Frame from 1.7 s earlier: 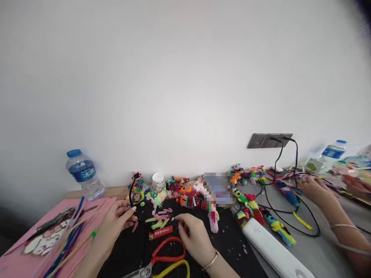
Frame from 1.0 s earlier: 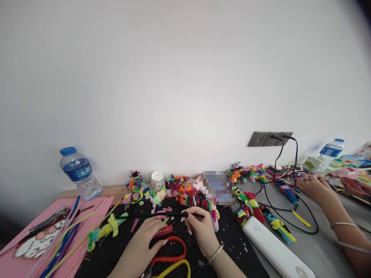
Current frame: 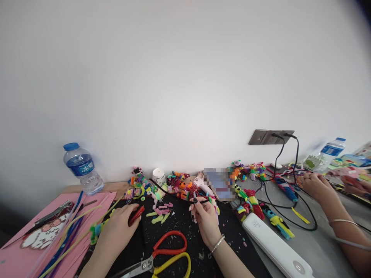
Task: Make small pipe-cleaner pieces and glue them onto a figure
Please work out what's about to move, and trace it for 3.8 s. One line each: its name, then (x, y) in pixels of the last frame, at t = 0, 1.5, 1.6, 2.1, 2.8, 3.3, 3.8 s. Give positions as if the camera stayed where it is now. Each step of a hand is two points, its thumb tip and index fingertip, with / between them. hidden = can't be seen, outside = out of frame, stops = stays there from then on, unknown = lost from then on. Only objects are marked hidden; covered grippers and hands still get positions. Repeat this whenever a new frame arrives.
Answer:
red and yellow scissors: (162, 256) (141, 259) (142, 259) (136, 262) stops
long black pipe cleaner: (177, 196) (184, 182) (189, 179) (184, 192) (180, 201) stops
short black pipe-cleaner piece: hidden hidden hidden (156, 218) (168, 226) (167, 228) (163, 224)
left hand: (138, 214)/(139, 207) (135, 229)/(137, 230) (138, 226)/(140, 229) (157, 218)/(156, 221) (170, 229)/(167, 228) (167, 225)/(166, 221) (161, 221)/(161, 225)
right hand: (196, 199)/(195, 202) (197, 201)/(193, 194) (199, 201)/(197, 191) (196, 211)/(188, 197) (175, 229)/(169, 230) stops

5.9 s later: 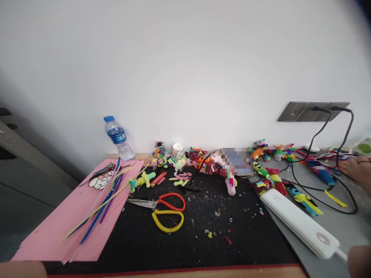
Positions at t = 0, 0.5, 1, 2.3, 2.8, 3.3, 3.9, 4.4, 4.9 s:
short black pipe-cleaner piece: (191, 189) (191, 189) (191, 189) (188, 188) (188, 190) (189, 187) (191, 198) (188, 206) (193, 194)

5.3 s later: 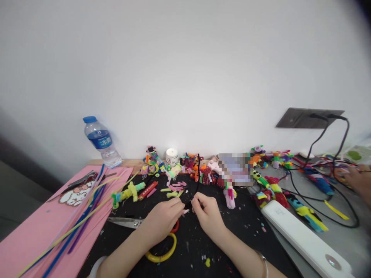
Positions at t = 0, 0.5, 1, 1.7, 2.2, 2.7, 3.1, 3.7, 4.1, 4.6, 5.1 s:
red and yellow scissors: (158, 244) (158, 244) (158, 244) (168, 237) (193, 207) (206, 190) (201, 194) (206, 191) (202, 202) (196, 209) (195, 212)
long black pipe cleaner: (198, 181) (198, 182) (198, 182) (197, 184) (197, 184) (197, 189) (199, 172) (197, 192) (196, 179) stops
short black pipe-cleaner piece: hidden hidden hidden (146, 170) (152, 172) (185, 198) (184, 198) (181, 192) (171, 182) (175, 182) (180, 186)
left hand: (184, 210)/(184, 217) (183, 209)/(183, 219) (169, 185)/(169, 187) (149, 173)/(149, 170) (156, 177)/(152, 173) (182, 204)/(185, 204) (184, 205)/(181, 193) (182, 199)/(180, 202) (168, 184)/(166, 184) (170, 186)/(168, 186) (176, 192)/(174, 193)
right hand: (192, 198)/(198, 211) (192, 198)/(197, 211) (189, 205)/(183, 204) (189, 245)/(194, 244) (209, 229)/(202, 221) (191, 202)/(199, 199) (190, 206)/(192, 201) (194, 200)/(199, 197) (203, 204)/(195, 211) (194, 212)/(202, 213) (190, 215)/(198, 219)

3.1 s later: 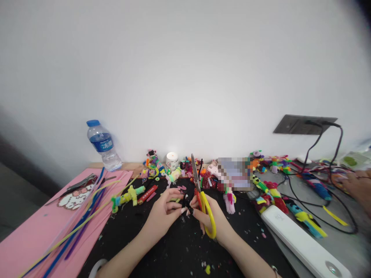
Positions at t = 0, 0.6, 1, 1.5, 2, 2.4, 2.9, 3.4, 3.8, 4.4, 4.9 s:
red and yellow scissors: (201, 198) (206, 195) (202, 206) (196, 214) (195, 216) (194, 216) (194, 216) (193, 216) (193, 216) (193, 216) (193, 221)
long black pipe cleaner: (199, 176) (197, 196) (196, 183) stops
short black pipe-cleaner piece: (184, 202) (181, 197) (171, 186) (176, 186) (180, 190) (180, 198) (180, 199) (177, 193) (176, 192) (177, 193) (178, 198)
left hand: (184, 209)/(181, 197) (182, 203)/(180, 206) (168, 188)/(166, 188) (170, 190)/(168, 190) (176, 196)/(174, 197) (178, 197)/(176, 198) (177, 197)/(175, 197) (176, 195)/(177, 200) (177, 196)/(176, 203) (176, 196)/(177, 204) (178, 197)/(178, 205)
right hand: (190, 211)/(192, 205) (194, 204)/(199, 201) (203, 208)/(195, 215) (194, 216)/(202, 218) (190, 220)/(198, 224) (189, 221)/(195, 226) (187, 220)/(192, 225) (185, 221)/(188, 227) (186, 221)/(188, 227) (185, 220)/(192, 231) (186, 215)/(187, 240)

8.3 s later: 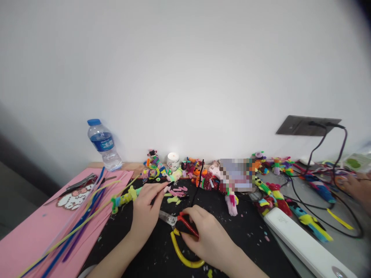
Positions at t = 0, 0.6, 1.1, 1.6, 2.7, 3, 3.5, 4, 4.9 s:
long black pipe cleaner: (199, 184) (201, 176) (203, 176) (204, 178) (205, 178) (204, 181) (205, 183) (205, 184) (204, 187)
short black pipe-cleaner piece: hidden hidden hidden hidden (167, 181) (184, 198) (186, 201) (185, 203) (181, 219)
left hand: (163, 189)/(168, 183) (173, 196)/(177, 195) (171, 195)/(176, 188) (143, 186)/(144, 173) (166, 184)/(165, 188) (186, 204)/(184, 209) (180, 197)/(177, 210) (182, 200)/(179, 212) (194, 244)/(185, 249)
right hand: (188, 232)/(184, 219) (195, 197)/(189, 196) (196, 200)/(189, 196) (199, 201)/(192, 198) (195, 206)/(191, 199) (185, 215)/(188, 218) (194, 209)/(190, 215) (194, 209)/(191, 216) (186, 228)/(196, 233)

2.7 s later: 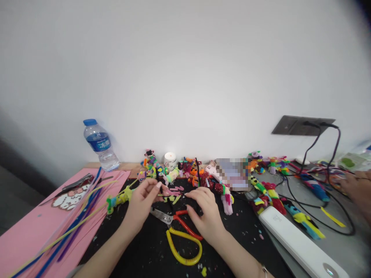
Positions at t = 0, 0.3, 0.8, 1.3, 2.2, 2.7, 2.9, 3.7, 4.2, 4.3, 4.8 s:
long black pipe cleaner: (199, 177) (198, 180) (199, 182) (199, 183) (198, 186) (198, 183) (198, 183) (198, 183) (198, 181) (198, 180) (198, 177)
short black pipe-cleaner piece: (162, 181) (179, 197) (180, 200) (180, 202) (175, 218) (184, 214) (186, 211) (184, 205) (183, 199) hidden hidden
left hand: (161, 184)/(160, 187) (180, 203)/(178, 207) (175, 196)/(172, 209) (177, 199)/(174, 211) (188, 242)/(179, 248) (185, 221)/(179, 226) (181, 216)/(183, 221) (176, 209)/(182, 217) (175, 206)/(180, 205) (172, 203)/(178, 201) (142, 178)/(134, 172)
right hand: (190, 205)/(186, 198) (180, 214)/(183, 217) (188, 208)/(185, 214) (188, 207)/(185, 215) (181, 227)/(190, 232) (189, 206)/(196, 219) (190, 205)/(193, 219) (189, 205)/(193, 219) (194, 201)/(187, 202) (194, 200)/(186, 197) (196, 200)/(188, 196)

